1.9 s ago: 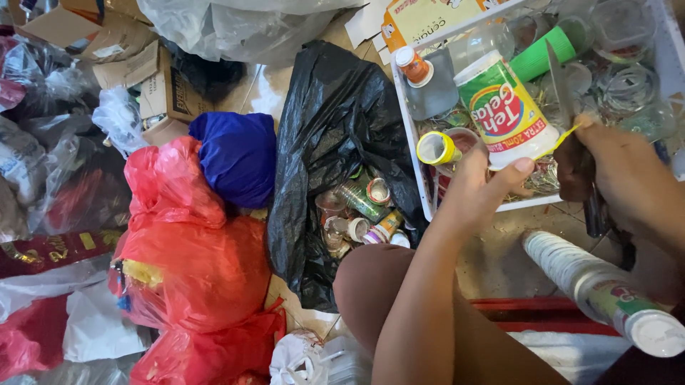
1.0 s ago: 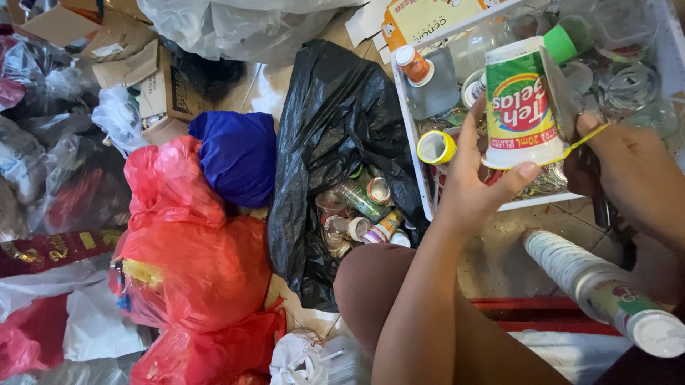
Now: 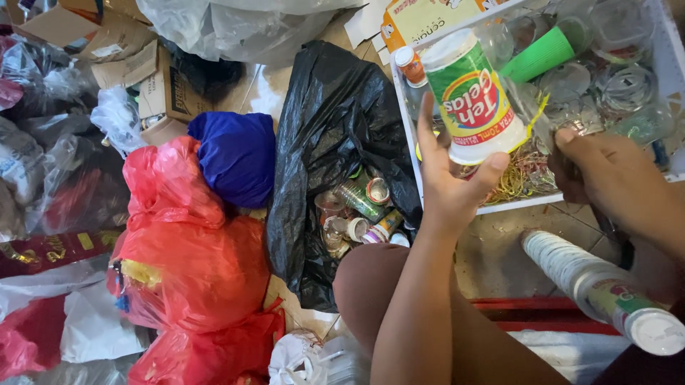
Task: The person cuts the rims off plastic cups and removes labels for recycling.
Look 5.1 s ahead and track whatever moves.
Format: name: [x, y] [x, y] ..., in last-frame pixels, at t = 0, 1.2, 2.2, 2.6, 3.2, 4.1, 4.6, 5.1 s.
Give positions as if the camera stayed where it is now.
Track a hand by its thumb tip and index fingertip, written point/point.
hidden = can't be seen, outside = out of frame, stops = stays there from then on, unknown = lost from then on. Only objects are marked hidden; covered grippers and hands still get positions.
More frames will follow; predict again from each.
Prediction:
Teh Gelas plastic cup: [471, 97] [434, 105] [465, 113] [457, 111] [442, 104] [451, 108] [490, 123] [505, 124]
kitchen knife with dark handle: [554, 144] [546, 147] [547, 137] [547, 138] [548, 144] [555, 145] [572, 152] [579, 153]
left hand: [496, 163]/[431, 96] [474, 157]/[399, 109] [504, 170]/[439, 108] [500, 165]/[433, 105] [485, 161]/[423, 109] [466, 161]/[456, 116] [514, 189]/[496, 128] [534, 193]/[498, 121]
right hand: [568, 132]/[562, 180] [570, 150]/[566, 171] [569, 143]/[571, 191] [572, 146]/[574, 191] [571, 148]/[570, 193] [575, 146]/[570, 183] [586, 138]/[576, 182] [590, 133]/[581, 180]

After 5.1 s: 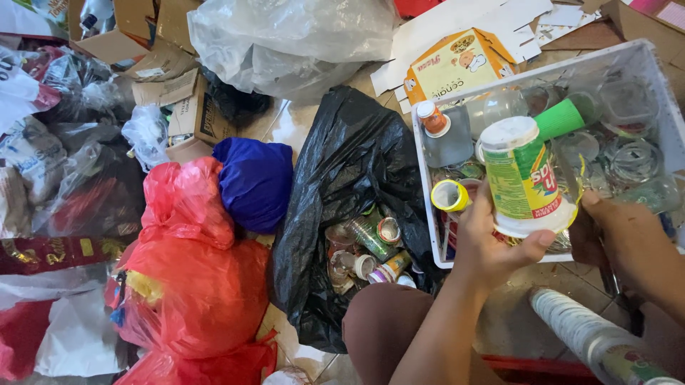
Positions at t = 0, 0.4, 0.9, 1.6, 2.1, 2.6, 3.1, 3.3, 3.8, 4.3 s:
Teh Gelas plastic cup: [522, 176] [506, 171] [479, 165] [469, 153] [526, 169] [524, 167] [508, 166] [522, 172] [512, 169] [515, 176]
kitchen knife with dark handle: [583, 214] [577, 213] [561, 206] [555, 199] [585, 196] [582, 197] [576, 198] [583, 193] [574, 200] [582, 190]
left hand: [548, 240]/[515, 174] [538, 231]/[503, 174] [521, 215]/[474, 163] [494, 205]/[457, 153] [550, 229]/[493, 165] [552, 222]/[489, 158] [544, 214]/[461, 165] [559, 225]/[468, 163] [556, 218]/[475, 161] [556, 216]/[464, 169]
right hand: [593, 198]/[586, 240] [589, 201]/[579, 237] [580, 208]/[575, 247] [571, 203]/[575, 251] [598, 183]/[583, 212] [595, 184]/[580, 221] [586, 190]/[578, 228] [596, 183]/[580, 214] [587, 191]/[575, 220] [596, 186]/[580, 208]

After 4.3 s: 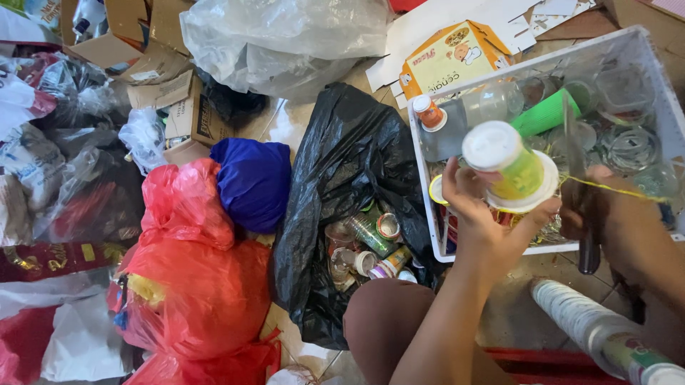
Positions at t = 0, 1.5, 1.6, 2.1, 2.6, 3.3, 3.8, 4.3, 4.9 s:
Teh Gelas plastic cup: [508, 168] [515, 167] [505, 163] [512, 155] [520, 158] [495, 181] [434, 178] [421, 181] [420, 179]
kitchen knife with dark handle: [578, 180] [581, 181] [582, 182] [598, 158] [609, 155] [599, 142] [543, 182] stops
left hand: [550, 207]/[457, 162] [549, 206]/[459, 158] [543, 197]/[451, 157] [528, 197]/[463, 157] [505, 192]/[498, 162] [534, 208]/[521, 184] [476, 179]/[463, 167] [460, 180]/[439, 169] [458, 179]/[434, 169]
right hand: [591, 175]/[576, 198] [584, 180]/[578, 207] [584, 179]/[582, 211] [573, 194]/[573, 166] [577, 195]/[575, 181] [616, 161]/[590, 167] [567, 207]/[549, 176] [570, 198]/[559, 177] [574, 197]/[564, 179]

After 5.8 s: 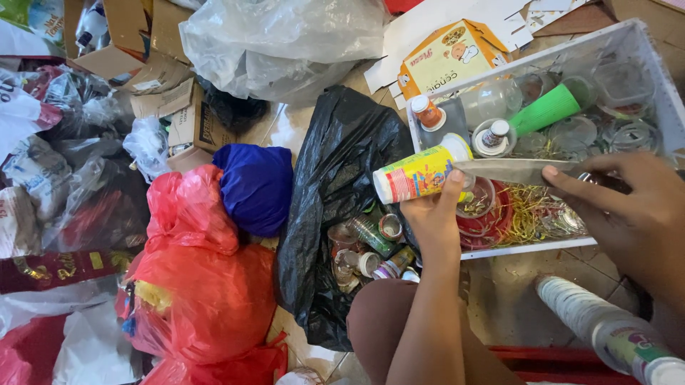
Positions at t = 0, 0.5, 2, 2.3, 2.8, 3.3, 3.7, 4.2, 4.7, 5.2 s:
Teh Gelas plastic cup: [424, 172] [425, 171] [487, 173] [451, 173] [450, 174] [480, 175] [453, 175] [459, 177] [459, 179] [451, 182]
kitchen knife with dark handle: [537, 172] [537, 176] [536, 175] [537, 176] [534, 178] [532, 179] [533, 180] [524, 179] [513, 184] [521, 181]
left hand: [456, 179]/[439, 165] [457, 182]/[444, 168] [517, 193]/[490, 163] [487, 186]/[458, 156] [487, 194]/[464, 140] [513, 201]/[499, 145] [488, 198]/[465, 150] [497, 202]/[472, 157] [494, 206]/[473, 158] [491, 203]/[465, 161]
right hand: [561, 196]/[553, 175] [563, 196]/[549, 177] [562, 200]/[548, 176] [562, 201]/[549, 178] [561, 199]/[549, 180] [562, 202]/[548, 178] [560, 203]/[545, 180] [549, 200]/[533, 182] [540, 206]/[525, 186] [549, 204]/[533, 184]

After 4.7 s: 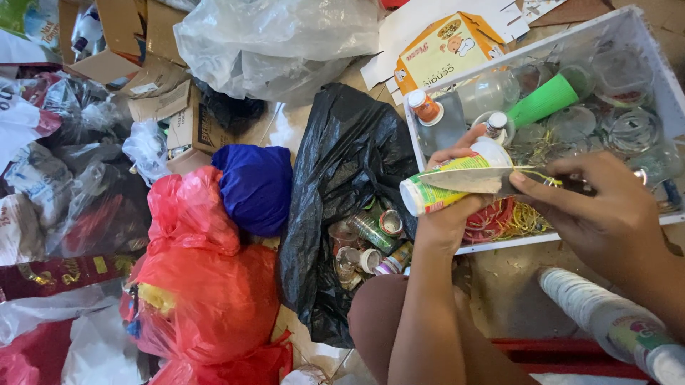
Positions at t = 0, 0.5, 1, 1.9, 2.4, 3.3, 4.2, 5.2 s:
Teh Gelas plastic cup: [454, 178] [445, 181] [460, 185] [489, 193] [500, 201] [675, 346] outside outside
kitchen knife with dark handle: [508, 181] [516, 177] [557, 170] [585, 146] [561, 149] [669, 111] [662, 130] outside
left hand: [489, 204]/[467, 156] [486, 200]/[459, 159] [491, 210]/[473, 165] [509, 222]/[506, 173] [518, 214]/[522, 178] outside outside [393, 216]/[400, 203]
right hand: [536, 202]/[520, 182] [545, 199]/[528, 180] [562, 180]/[557, 146] [551, 187]/[561, 184] [557, 195]/[577, 199] [619, 162]/[633, 154] [623, 177]/[620, 148] [662, 309]/outside

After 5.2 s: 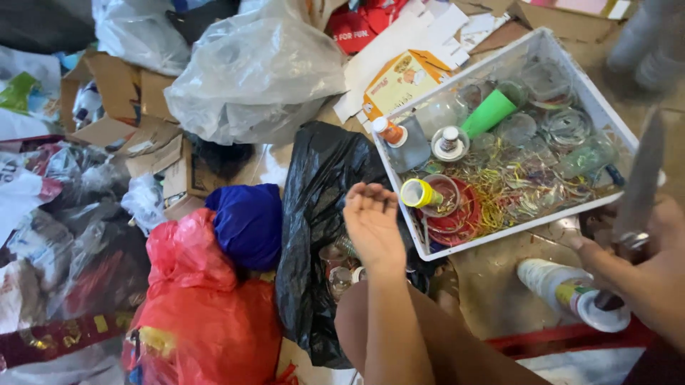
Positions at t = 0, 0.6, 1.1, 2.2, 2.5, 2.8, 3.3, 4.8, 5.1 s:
kitchen knife with dark handle: [637, 203] [602, 102] [585, 53] [525, 114] [520, 123] [515, 123] [506, 128] [581, 95] [577, 100]
stack of yellow-rimmed cups: [421, 194] [421, 194] [421, 194] [421, 194] [421, 194] [421, 194] [444, 170] [537, 155] [525, 155]
left hand: [357, 199]/[362, 187] [375, 239]/[360, 223] [374, 288]/[364, 272] [422, 190]/[408, 182] [418, 201]/[404, 170] [434, 199]/[412, 166] [442, 194]/[421, 172] [516, 196]/[475, 152] [504, 184]/[466, 149]

